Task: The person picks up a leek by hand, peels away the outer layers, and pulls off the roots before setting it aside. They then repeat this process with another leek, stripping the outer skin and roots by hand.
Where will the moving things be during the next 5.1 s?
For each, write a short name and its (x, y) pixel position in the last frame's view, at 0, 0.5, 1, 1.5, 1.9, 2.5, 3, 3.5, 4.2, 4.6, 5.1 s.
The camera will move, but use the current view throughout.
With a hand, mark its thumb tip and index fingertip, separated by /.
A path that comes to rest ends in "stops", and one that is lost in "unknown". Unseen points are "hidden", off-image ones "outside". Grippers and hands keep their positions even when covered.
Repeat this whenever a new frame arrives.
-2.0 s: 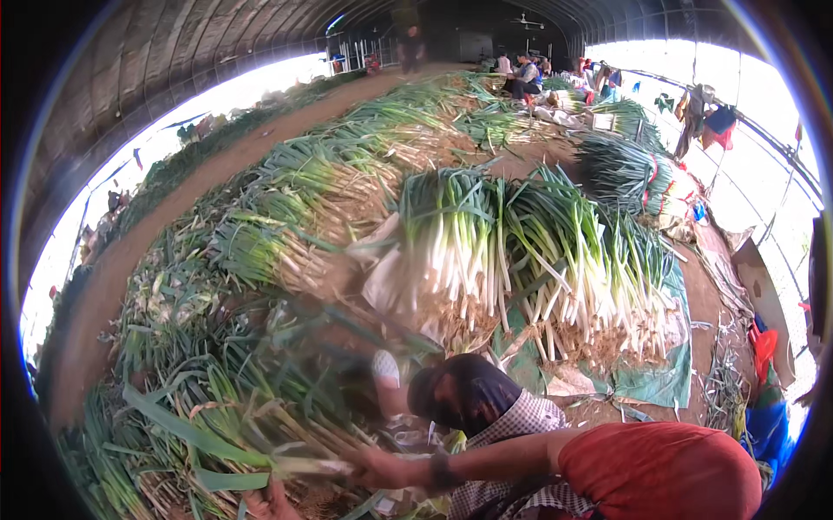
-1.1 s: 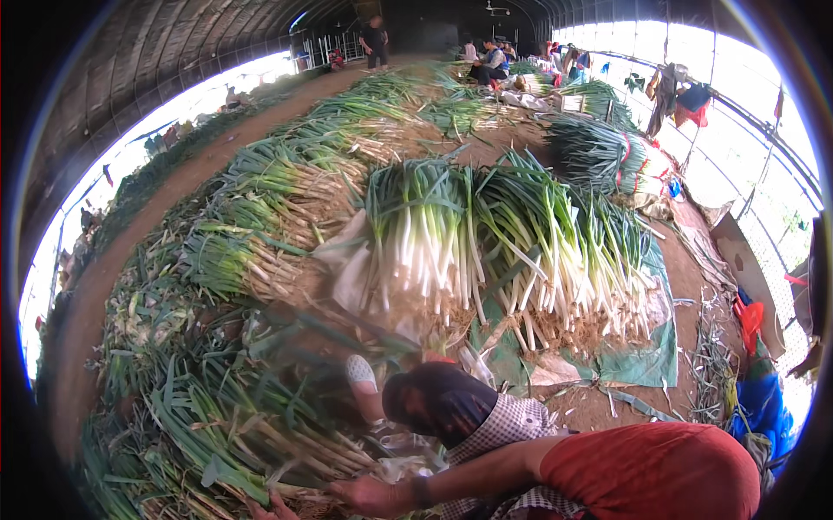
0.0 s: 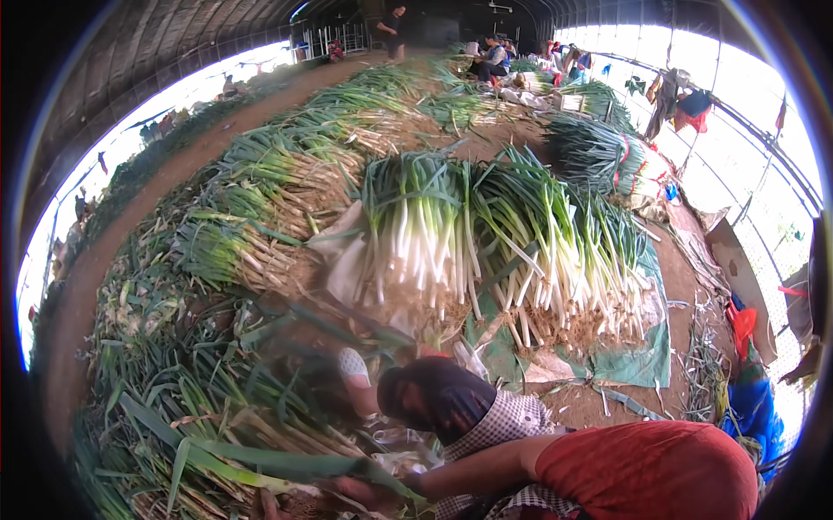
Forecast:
long leek with green leaves: (241, 476) (235, 476) (240, 455) (238, 477) (220, 477) (216, 489) (208, 460) (211, 456) (209, 477) (211, 454) (212, 490)
left hand: (266, 497)/(277, 492) (282, 496)/(267, 489) (291, 489)/(286, 481) (296, 504)/(267, 496) (249, 498)/(260, 500) (274, 501)/(262, 491) (270, 488)/(262, 482) (278, 495)/(261, 485) (285, 510)/(276, 509) outside/(293, 502) unknown
right hand: (331, 486)/(322, 487) (330, 498)/(324, 500) (333, 485)/(322, 476) (330, 517)/outside (330, 512)/(319, 500) (336, 518)/(316, 505) (330, 502)/(310, 483) (333, 519)/(338, 519) (322, 515)/(312, 506) (321, 509)/(311, 496) outside/(302, 519)

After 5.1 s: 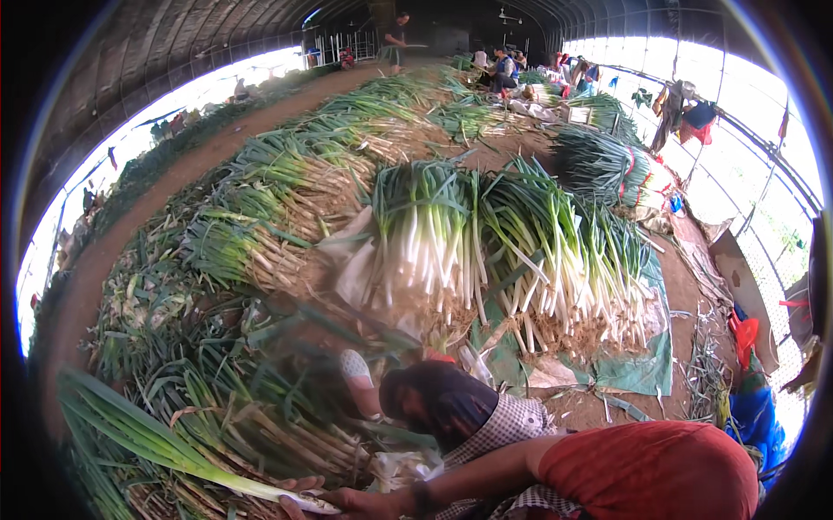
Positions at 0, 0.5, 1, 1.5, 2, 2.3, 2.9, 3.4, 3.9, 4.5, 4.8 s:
long leek with green leaves: (215, 476) (209, 472) (213, 467) (203, 477) (199, 513) (220, 512) outside outside outside outside outside
right hand: outside/(305, 510) outside/(303, 507) (323, 519)/(310, 507) outside/(308, 502) outside outside/(310, 518) outside outside outside (394, 491)/(376, 490) outside

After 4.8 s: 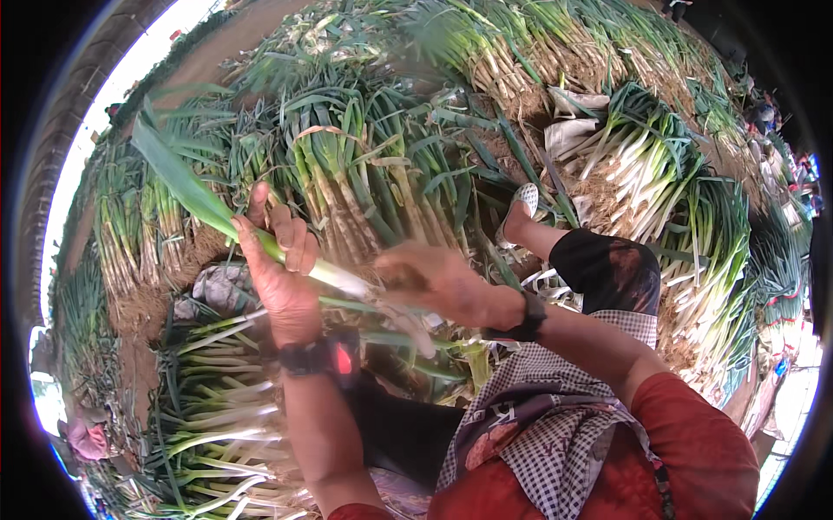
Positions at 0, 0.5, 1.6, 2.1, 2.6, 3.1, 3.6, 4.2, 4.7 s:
long leek with green leaves: (271, 246) (271, 252) (288, 246) (297, 253) (283, 254) (291, 261) (250, 265) (268, 247) (335, 229)
left hand: (234, 222)/(265, 185) (215, 233)/(253, 183) (249, 228)/(251, 213) (253, 231)/(254, 214) (248, 228)/(250, 207) (248, 232)/(257, 207) (185, 258)/(211, 217) (231, 228)/(260, 191) (355, 210)/(343, 193)
right hand: (392, 296)/(385, 264) (391, 314)/(398, 307) (391, 328)/(387, 306) (383, 290)/(385, 280) (391, 291)/(392, 280) (373, 290)/(367, 274) (479, 274)/(475, 267) (457, 297)/(464, 290) (445, 303)/(442, 293)

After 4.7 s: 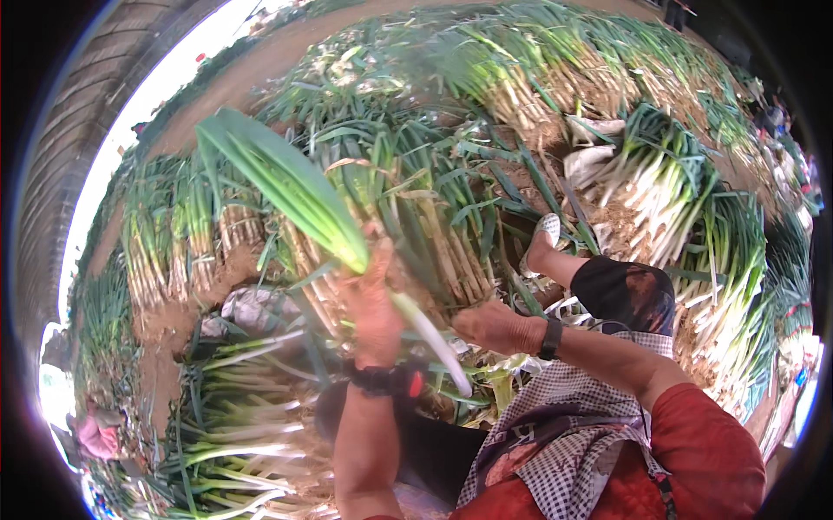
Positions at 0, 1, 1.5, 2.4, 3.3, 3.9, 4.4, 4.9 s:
long leek with green leaves: (362, 266) (775, 252) hidden hidden hidden hidden hidden hidden
long leek with green leaves: hidden hidden hidden (432, 246) (444, 246) (411, 208) (381, 231) (398, 230)
left hand: (380, 249)/(368, 233) (522, 299)/(509, 285) (364, 261)/(367, 256) (375, 347)/(378, 332) (421, 295)/(422, 295) (408, 231)/(418, 211) (361, 256)/(372, 233) (383, 247)/(383, 229)
right hand: (464, 333)/(461, 324) (746, 271)/(742, 270) (704, 191)/(697, 183) (445, 296)/(455, 294) (460, 280)/(460, 296) (514, 342)/(507, 331) (461, 335)/(464, 329) (464, 332)/(467, 335)

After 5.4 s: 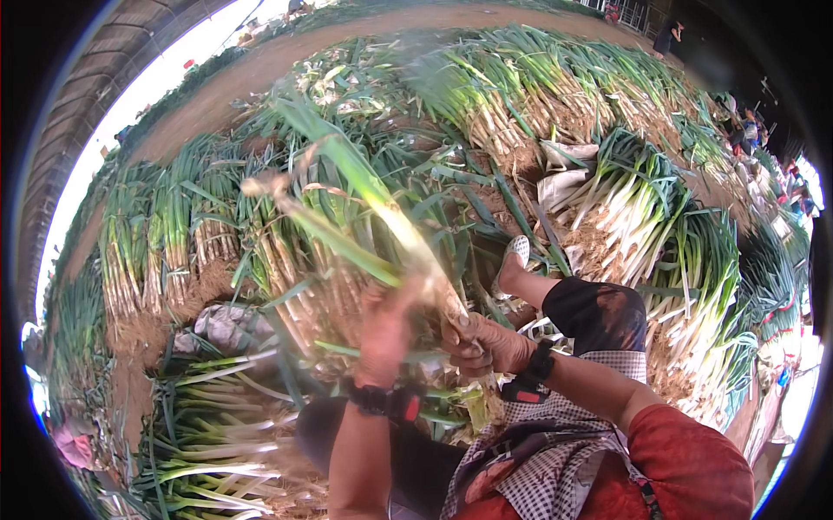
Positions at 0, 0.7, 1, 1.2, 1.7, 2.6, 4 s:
long leek with green leaves: (404, 231) (408, 234) (380, 260) (376, 257) (374, 246) (327, 293) (306, 278)
left hand: (408, 279)/(405, 268) (383, 257)/(375, 235) (376, 266)/(360, 240) (375, 269)/(353, 241) (392, 273)/(379, 258) (303, 282)/(299, 263) (285, 268)/(314, 248)
right hand: (463, 317)/(464, 343) (449, 347)/(449, 353) (445, 368)/(438, 372) (439, 357)/(437, 344) (439, 338)/(446, 329) (432, 375)/(422, 359) (438, 387)/(433, 371)

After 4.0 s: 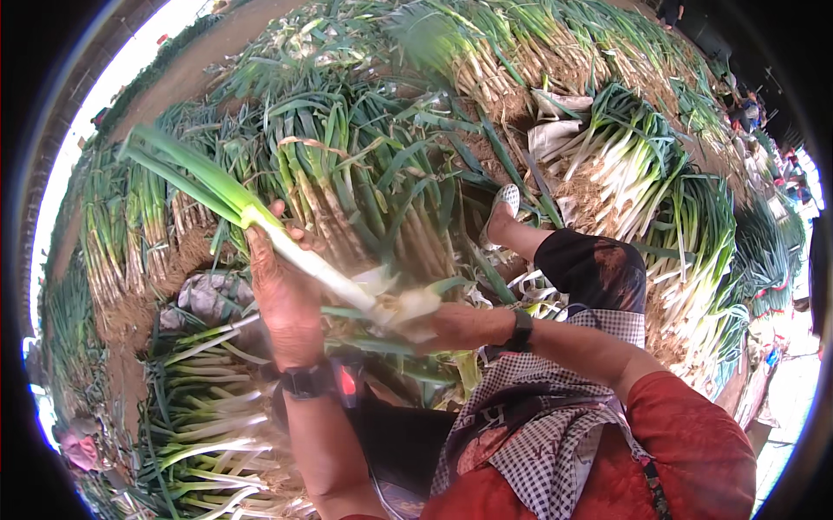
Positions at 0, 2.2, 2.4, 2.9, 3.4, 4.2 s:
long leek with green leaves: (276, 237) (282, 243) (275, 248) (236, 292) (242, 290) (220, 314)
left hand: (248, 229)/(282, 203) (249, 237)/(285, 197) (237, 244)/(273, 203) (175, 286)/(192, 234) (177, 289)/(188, 254) (161, 310)/(174, 264)
right hand: (426, 348)/(420, 331) (390, 276)/(386, 259) (364, 310)/(354, 278) (430, 333)/(414, 318) (400, 340)/(394, 331) (358, 330)/(350, 312)

